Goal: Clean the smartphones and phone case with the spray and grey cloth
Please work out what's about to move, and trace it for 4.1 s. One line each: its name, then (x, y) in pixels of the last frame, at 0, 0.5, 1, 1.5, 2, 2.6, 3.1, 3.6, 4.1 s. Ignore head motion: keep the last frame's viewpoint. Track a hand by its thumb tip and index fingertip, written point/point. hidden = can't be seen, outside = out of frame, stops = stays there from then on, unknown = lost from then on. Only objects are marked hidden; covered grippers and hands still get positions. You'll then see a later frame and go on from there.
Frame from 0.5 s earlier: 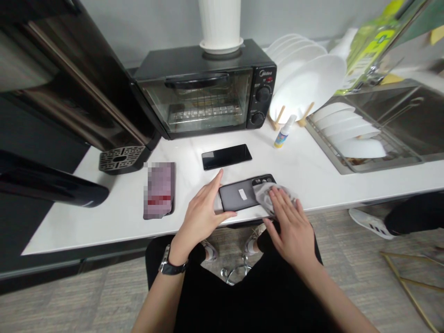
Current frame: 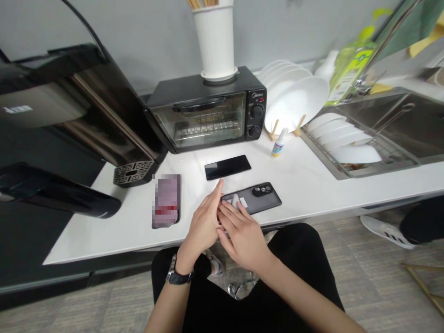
grey cleaning cloth: (232, 204) (286, 206) (256, 225) (251, 180) (278, 186) (267, 183) (238, 203) (242, 192) (272, 189)
dark purple-grey smartphone with black rim: (250, 200) (250, 200) (250, 200) (247, 165) stops
glossy grey smartphone with barcode sticker: (228, 167) (228, 167) (229, 167) (219, 162) (247, 199) (248, 201) stops
left hand: (223, 215)/(221, 181) (234, 219)/(226, 183) (228, 180)/(223, 160) (219, 171)/(216, 163) (246, 208)/(237, 188) (244, 217)/(241, 189) (237, 216)/(223, 176) (235, 213)/(225, 176) (243, 218)/(227, 176)
right hand: (217, 231)/(213, 210) (277, 219)/(279, 198) (268, 231)/(253, 217) (257, 179)/(251, 180) (268, 188)/(275, 192) (274, 188)/(266, 185) (242, 229)/(233, 213) (228, 217)/(231, 198) (260, 206)/(263, 185)

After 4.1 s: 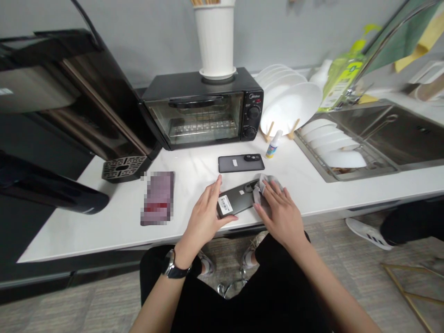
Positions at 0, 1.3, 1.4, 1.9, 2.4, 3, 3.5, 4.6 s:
grey cleaning cloth: (266, 190) (253, 204) (272, 192) (235, 203) (237, 193) (255, 186) (259, 201) (233, 202)
left hand: (236, 217)/(222, 175) (234, 217)/(224, 177) (237, 218)/(225, 177) (228, 213)/(225, 178) (230, 212)/(226, 178) (236, 217)/(229, 179) (238, 219)/(229, 179) (229, 212)/(228, 179)
right hand: (254, 205)/(258, 185) (247, 224)/(244, 205) (258, 208)/(261, 190) (226, 236)/(224, 213) (220, 216)/(227, 194) (239, 205)/(247, 185) (250, 220)/(252, 198) (214, 233)/(218, 207)

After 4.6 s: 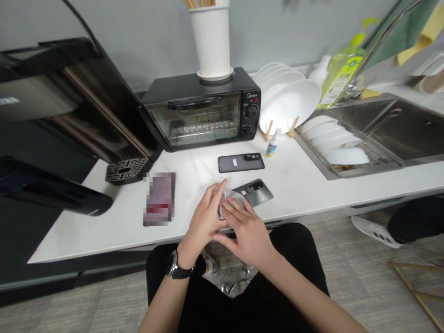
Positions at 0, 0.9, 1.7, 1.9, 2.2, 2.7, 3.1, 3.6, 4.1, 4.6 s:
grey cleaning cloth: (232, 202) (267, 194) (253, 187) (232, 202) (267, 191) (251, 202) (239, 191) (263, 189) (272, 199) (233, 205)
left hand: (229, 212)/(227, 179) (237, 218)/(227, 179) (234, 215)/(228, 179) (227, 213)/(227, 180) (237, 218)/(229, 180) (231, 214)/(229, 180) (231, 214)/(229, 180) (237, 217)/(229, 180) (235, 219)/(228, 180) (230, 213)/(229, 180)
right hand: (214, 233)/(218, 207) (256, 209)/(258, 190) (232, 206)/(240, 184) (213, 241)/(218, 208) (254, 209)/(258, 188) (239, 234)/(239, 208) (222, 215)/(230, 190) (248, 204)/(256, 184) (256, 221)/(256, 199) (216, 241)/(219, 212)

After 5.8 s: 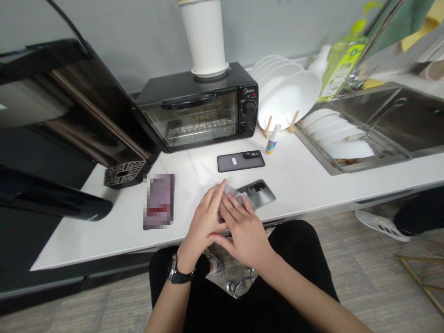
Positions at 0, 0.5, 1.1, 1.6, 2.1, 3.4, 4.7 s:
grey cleaning cloth: (233, 198) (255, 191) (260, 191) (276, 190) (264, 208) (246, 208) (252, 202)
left hand: (233, 215)/(228, 180) (237, 218)/(231, 181) (238, 219)/(231, 181) stops
right hand: (211, 233)/(218, 204) (231, 215)/(238, 192) (239, 213)/(246, 191) (259, 210)/(265, 189) (256, 233)/(249, 211) (245, 238)/(238, 217) (247, 232)/(242, 210)

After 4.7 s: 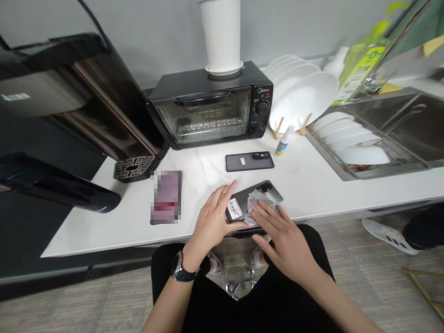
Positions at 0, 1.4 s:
grey cleaning cloth: (261, 203) (278, 197)
right hand: (255, 233)/(250, 210) (271, 219)/(266, 200)

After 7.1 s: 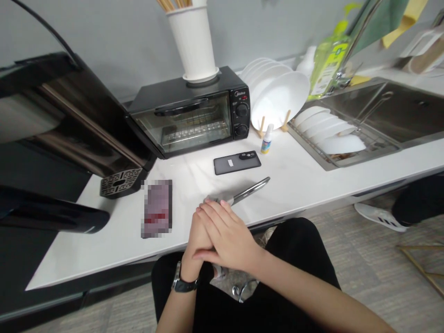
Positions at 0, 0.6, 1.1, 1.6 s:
grey cleaning cloth: (212, 201) (232, 197) (219, 208) (238, 185)
left hand: (224, 210)/(225, 209) (223, 209)/(225, 211) (219, 213)/(222, 220) (222, 208)/(225, 211)
right hand: (196, 247)/(202, 208) (207, 235)/(208, 200) (206, 216)/(202, 202) (219, 196)/(220, 200)

